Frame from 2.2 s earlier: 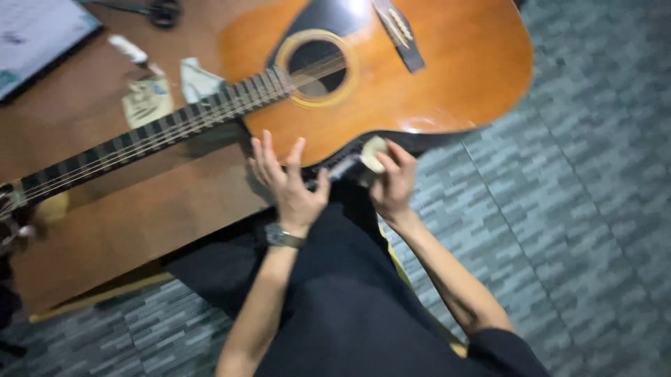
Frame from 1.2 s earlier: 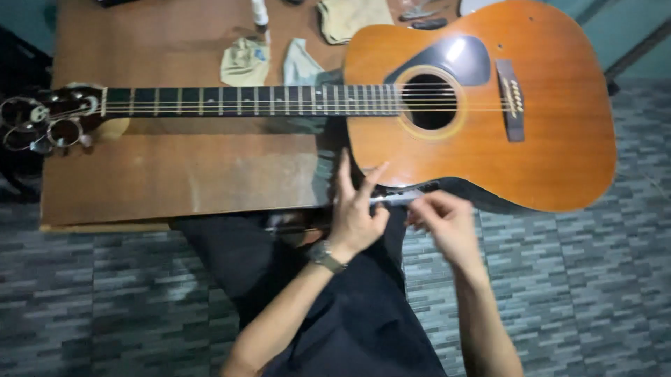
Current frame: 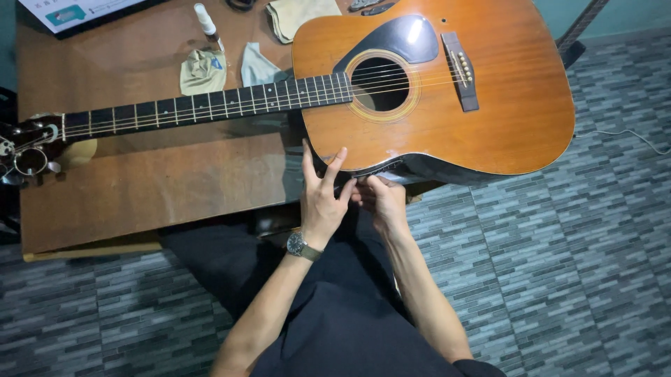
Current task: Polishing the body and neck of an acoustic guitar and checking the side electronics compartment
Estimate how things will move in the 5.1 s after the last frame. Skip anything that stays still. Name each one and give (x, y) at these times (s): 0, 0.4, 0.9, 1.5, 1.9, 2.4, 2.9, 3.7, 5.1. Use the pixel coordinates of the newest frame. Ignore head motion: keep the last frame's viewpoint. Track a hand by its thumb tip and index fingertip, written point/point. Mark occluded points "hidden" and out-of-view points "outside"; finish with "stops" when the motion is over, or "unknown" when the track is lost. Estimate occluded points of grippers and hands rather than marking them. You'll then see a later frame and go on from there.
left hand: (353, 180)/(346, 150) (345, 178)/(345, 149) (339, 182)/(344, 150) (359, 184)/(305, 149) (362, 184)/(305, 149) (358, 185)/(303, 150) (358, 184)/(303, 150) (356, 186)/(305, 152) (346, 187)/(307, 156)

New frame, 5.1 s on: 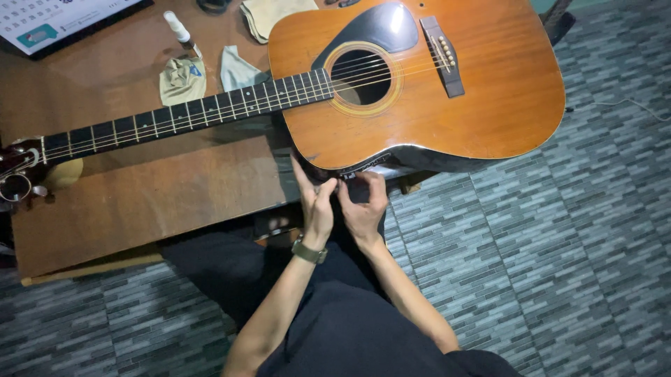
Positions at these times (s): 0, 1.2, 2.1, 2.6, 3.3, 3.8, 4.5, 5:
black plastic battery holder: (347, 176) (340, 218) (335, 223) (345, 229) (350, 231) (347, 238) (358, 245) (357, 249)
left hand: (334, 182)/(293, 154) (341, 230)/(325, 211) (333, 231)/(320, 212) (345, 239)/(331, 220) (346, 240)/(338, 225) (349, 248)/(336, 231) (351, 246)/(347, 253) (349, 243)/(359, 226)
right hand: (342, 179)/(357, 174) (347, 219)/(352, 197) (350, 226)/(353, 210) (361, 235)/(367, 227) (367, 231)/(371, 228) (356, 247)/(369, 233) (352, 264)/(372, 239) (342, 261)/(365, 243)

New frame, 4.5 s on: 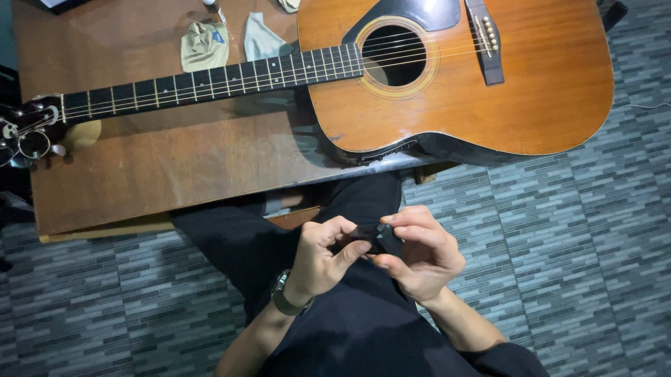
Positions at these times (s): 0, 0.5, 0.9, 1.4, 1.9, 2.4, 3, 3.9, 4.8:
black plastic battery holder: (380, 238) (378, 242) (376, 238) (373, 243) (370, 223) (358, 219) (350, 218) (312, 208) (316, 209)
left hand: (373, 238)/(367, 244) (371, 235)/(383, 218) (370, 239)/(378, 256) (365, 243)/(365, 266) (369, 252)/(371, 249) (352, 219)/(372, 242) (328, 204)/(361, 250) (311, 211)/(314, 212) (315, 212)/(318, 213)
right hand: (373, 257)/(396, 233) (363, 253)/(388, 236) (365, 257)/(384, 232) (364, 269)/(376, 220) (359, 234)/(369, 205) (375, 203)/(355, 202) (369, 208)/(357, 195) (341, 189)/(363, 155) (339, 178)/(346, 151)

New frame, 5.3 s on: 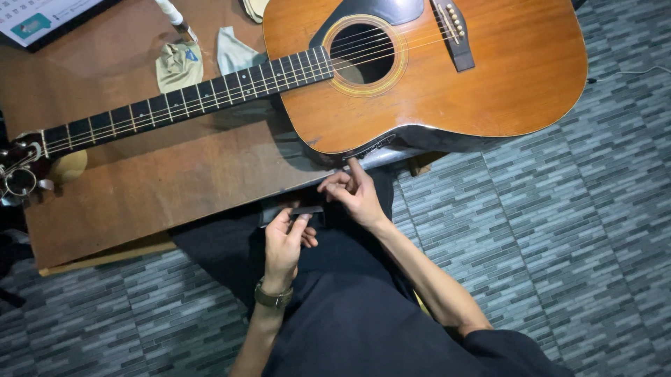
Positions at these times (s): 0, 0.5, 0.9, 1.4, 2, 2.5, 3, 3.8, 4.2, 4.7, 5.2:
black plastic battery holder: (307, 213) (307, 212) (340, 203) (361, 168) (362, 171) (363, 176) (365, 175) (357, 170) (357, 166) stops
left hand: (306, 215)/(310, 215) (306, 215)/(309, 214) (335, 202)/(340, 191) (350, 177)/(346, 133) (351, 158)/(345, 131) (361, 173)/(346, 132) (364, 170)/(346, 132) (351, 170)/(347, 132) (349, 181)/(348, 132) (354, 164)/(346, 132) (353, 165)/(345, 133)
right hand: (328, 186)/(340, 151) (343, 172)/(339, 162) (350, 194)/(339, 189) (364, 176)/(369, 170) (359, 186)/(377, 162) (353, 177)/(364, 166) (352, 177)/(365, 173) (356, 185)/(360, 168) (357, 176)/(361, 166) (358, 173)/(361, 160) (351, 161)/(355, 129)

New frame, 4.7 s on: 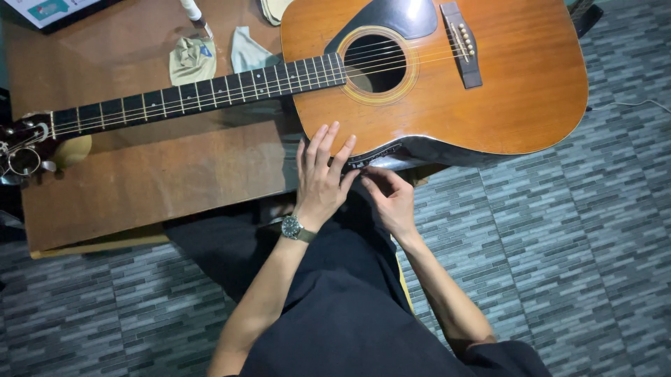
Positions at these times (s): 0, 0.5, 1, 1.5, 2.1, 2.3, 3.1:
left hand: (358, 169)/(354, 137) (357, 170)/(352, 139) (356, 167)/(353, 139) (359, 166)/(354, 139) (361, 165)/(352, 140) (360, 165)/(353, 139) (254, 190)/(241, 174)
right hand: (362, 179)/(366, 166) (356, 166)/(363, 135) (358, 164)/(364, 135) (358, 163)/(367, 135) (410, 141)/(414, 118) (414, 141)/(417, 120) (337, 159)/(341, 133)

